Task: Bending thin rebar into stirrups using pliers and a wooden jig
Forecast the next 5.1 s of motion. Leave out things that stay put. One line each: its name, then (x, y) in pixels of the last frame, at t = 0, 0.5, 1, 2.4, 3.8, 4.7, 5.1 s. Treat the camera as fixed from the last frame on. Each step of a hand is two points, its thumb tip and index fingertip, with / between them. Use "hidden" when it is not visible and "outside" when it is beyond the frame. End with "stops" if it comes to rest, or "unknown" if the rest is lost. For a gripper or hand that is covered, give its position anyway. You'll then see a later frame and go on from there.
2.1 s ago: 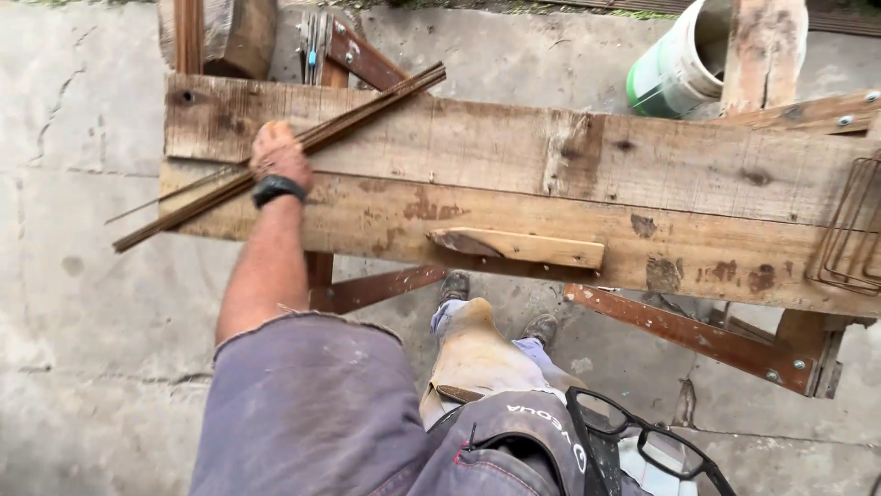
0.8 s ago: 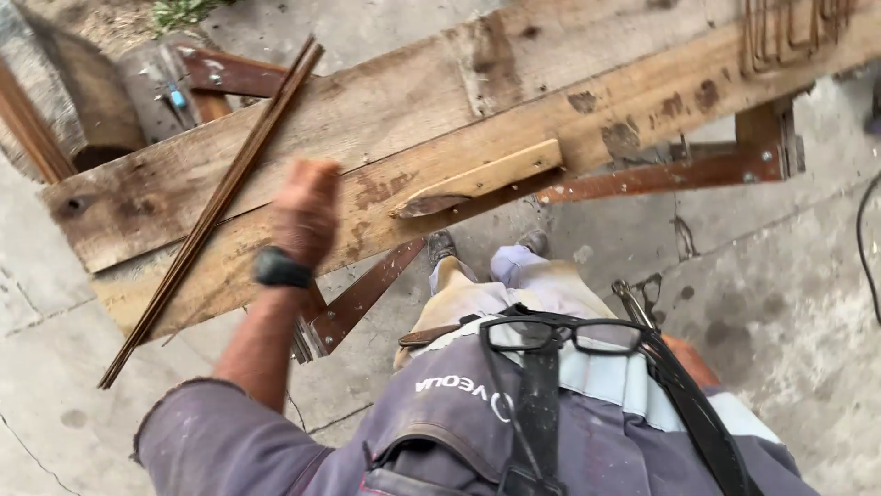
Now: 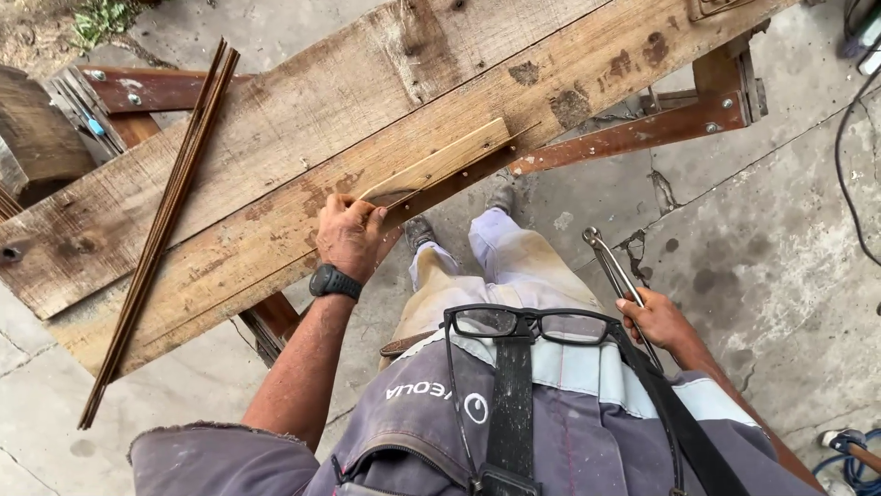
single thin rebar rod: (337, 231) (344, 240) (352, 243) (345, 233) (346, 265) (364, 246) (356, 247)
long steel pincer pliers: (617, 280) (617, 196) (605, 160) (499, 220) outside (595, 188) (589, 180)
left hand: (381, 211)/(372, 215) (379, 220)/(342, 205) (367, 227)/(345, 204) (380, 223)/(347, 205) (380, 229)/(376, 227) (393, 230)/(387, 226) (387, 228)/(381, 223)
right hand: (622, 304)/(623, 308) (627, 216)/(624, 221) (622, 159)/(594, 168) (492, 235)/(481, 251) outside (608, 196)/(594, 196) (604, 189)/(589, 190)

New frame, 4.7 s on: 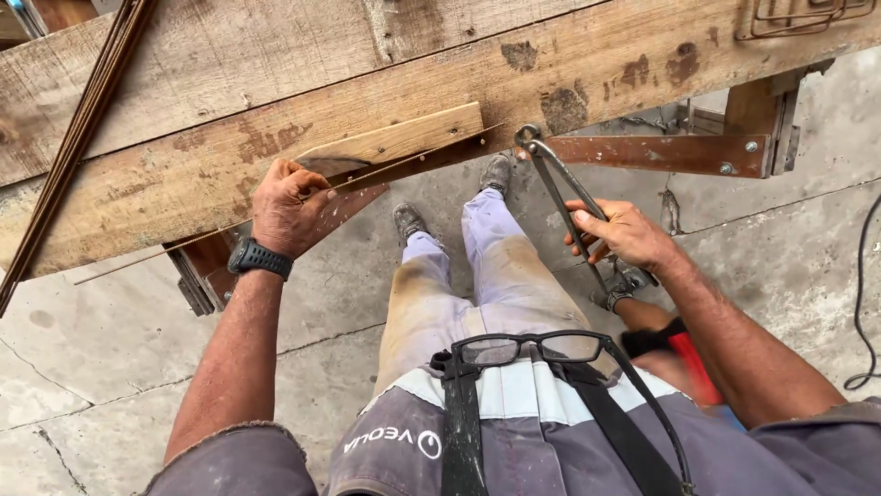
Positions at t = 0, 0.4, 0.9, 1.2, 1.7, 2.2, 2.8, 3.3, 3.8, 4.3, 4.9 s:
single thin rebar rod: (292, 201) (284, 200) (291, 191) (291, 192) (294, 192) (289, 188) (295, 182) (294, 194) (279, 189) stops
long steel pincer pliers: (567, 200) (563, 189) (564, 182) (573, 168) (554, 171) (489, 213) (449, 208) (442, 211) (522, 265) (531, 272) (515, 279)
left hand: (330, 190)/(324, 184) (326, 185)/(318, 179) (327, 181)/(306, 174) (323, 185)/(305, 176) (313, 185)/(301, 177) (316, 182)/(300, 175) (317, 182)/(299, 175) (322, 184)/(303, 179) (323, 184)/(314, 181) (320, 173)/(310, 180) (314, 166)/(305, 172)
right hand: (577, 213)/(565, 208) (574, 204)/(562, 199) (576, 189)/(557, 187) (589, 170)/(568, 182) (577, 218)/(581, 212) (465, 259)/(467, 255) (410, 236)/(415, 234) (400, 231)/(403, 226) (505, 275)/(491, 274) (516, 285)/(507, 293) (503, 293)/(498, 302)

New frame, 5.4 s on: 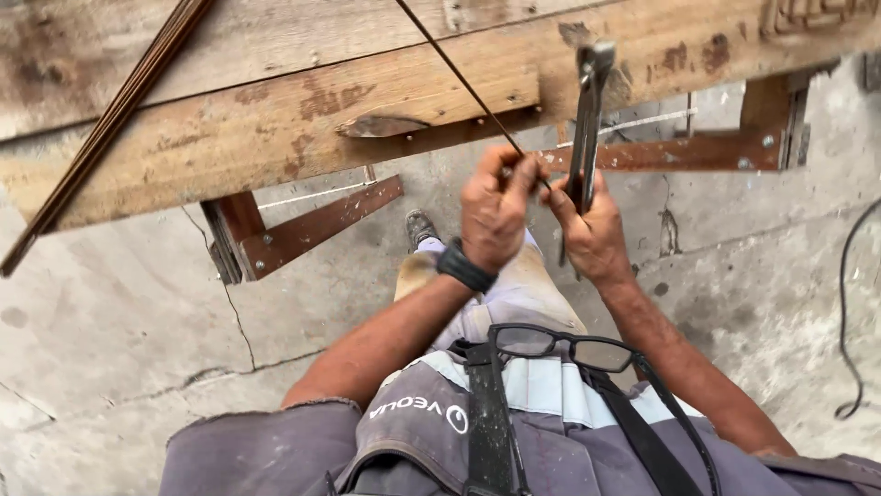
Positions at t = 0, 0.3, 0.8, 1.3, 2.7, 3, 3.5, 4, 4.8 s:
single thin rebar rod: (512, 145) (586, 173) (599, 96) (600, 97) (598, 96) (595, 94) (588, 128) (556, 162) (547, 152)
long steel pincer pliers: (585, 138) (597, 125) (595, 41) (599, 45) (635, 124) (625, 122) (588, 159) (539, 191) (554, 195)
left hand: (532, 160)/(530, 162) (389, 167)/(398, 162) (397, 143)/(397, 146) (397, 136)/(389, 148) (399, 150)/(383, 164) stops
right hand: (551, 194)/(556, 189) (600, 171)/(610, 175) (620, 86)/(629, 87) (613, 92)/(624, 88) (647, 130)/(621, 144) (642, 122)/(637, 156) (605, 217)/(613, 210) (522, 232)/(517, 233) (557, 218)/(527, 227)

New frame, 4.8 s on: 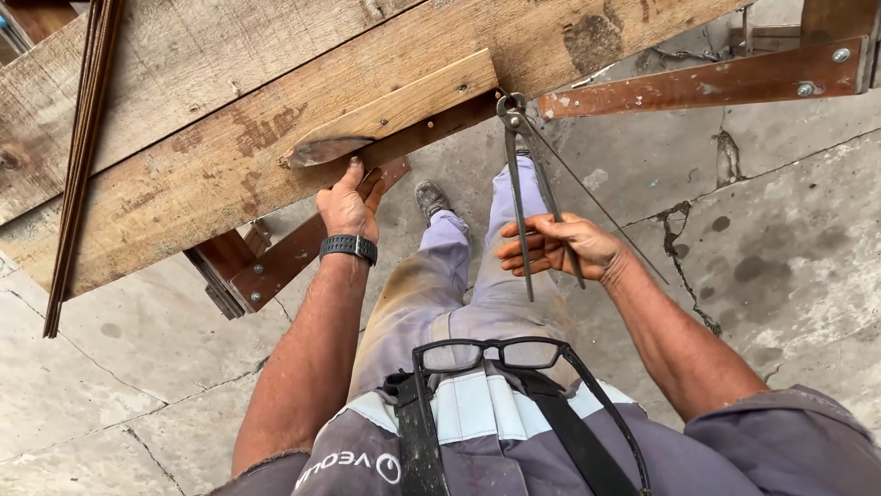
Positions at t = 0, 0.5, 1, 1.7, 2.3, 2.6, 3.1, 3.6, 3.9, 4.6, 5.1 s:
single thin rebar rod: (530, 128) (525, 139) (515, 140) (511, 145) (516, 130) (518, 126) (518, 142) (511, 146) (510, 146) (507, 148) (516, 135)
long steel pincer pliers: (533, 190) (511, 194) (488, 189) (480, 191) (590, 181) (541, 204) (507, 200) (489, 196) (483, 196) (478, 197) (566, 182)
right hand: (539, 218)/(505, 231) (492, 225)/(477, 241) (464, 219)/(448, 237) (453, 217)/(437, 234) (567, 218)/(554, 225) (542, 224)/(527, 209) (510, 219)/(477, 227) (465, 221)/(457, 234) (454, 221)/(450, 233) (452, 220)/(442, 229) (540, 213)/(544, 212)

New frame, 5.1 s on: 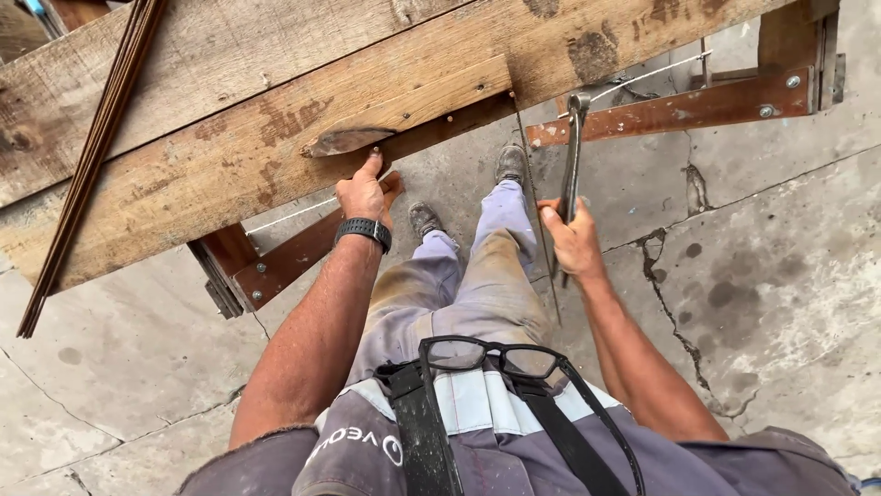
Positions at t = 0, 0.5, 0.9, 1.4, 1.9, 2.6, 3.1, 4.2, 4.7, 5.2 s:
single thin rebar rod: (523, 138) (521, 115) (457, 120) (480, 111) (493, 100) (496, 102) (497, 106) (494, 112) stops
long steel pincer pliers: (570, 179) (582, 168) (539, 120) (520, 37) (544, 15) (630, 99) (618, 101) (544, 179) (551, 179) (531, 187)
left hand: (375, 152)/(363, 169) (384, 158)/(385, 168) (383, 208)/(374, 196) (439, 152)/(459, 171) (450, 144)/(468, 166) (443, 131)/(468, 153) stops
right hand: (546, 209)/(549, 209) (548, 213)/(551, 212) (536, 190)/(540, 184) (555, 77)/(564, 72) (560, 71)/(571, 64) (653, 116)/(634, 122) (641, 102)/(617, 121) (546, 250)/(540, 254) (557, 223)/(540, 233) (520, 249)/(518, 250)

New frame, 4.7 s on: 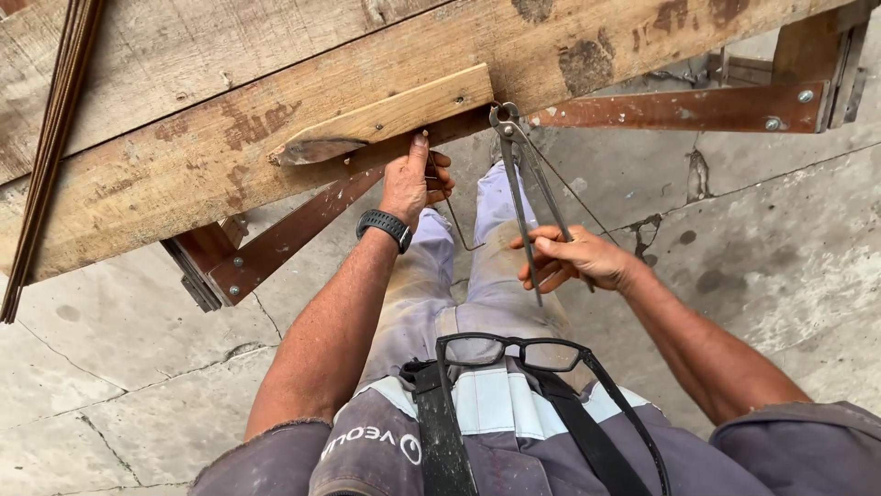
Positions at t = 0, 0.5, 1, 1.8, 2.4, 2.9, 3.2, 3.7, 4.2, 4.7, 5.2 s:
single thin rebar rod: (475, 113) (476, 114) (476, 110) (476, 111) (476, 112) (478, 111) (474, 109) (417, 116) (393, 150) (420, 132) (436, 127)
long steel pincer pliers: (533, 193) (514, 195) (502, 195) (475, 190) (473, 192) (557, 179) (565, 165) (551, 109) (433, 59) (484, 44) (613, 118)
left hand: (421, 132)/(448, 159) (421, 132)/(448, 159) (422, 132)/(450, 161) (422, 131)/(450, 162) (421, 133)/(449, 164) (421, 134)/(451, 163) (435, 140)/(446, 153) (372, 191)/(363, 160) (328, 177)/(352, 214) (349, 165)/(373, 185) (346, 163)/(386, 185)
right hand: (534, 240)/(518, 246) (497, 259)/(495, 258) (492, 248)/(472, 257) (439, 251)/(434, 250) (438, 252)/(429, 244) (534, 244)/(534, 237) (536, 249)/(542, 237) (570, 211)/(578, 192) (503, 131)/(513, 107) (545, 84)/(565, 67) (656, 148)/(626, 144)

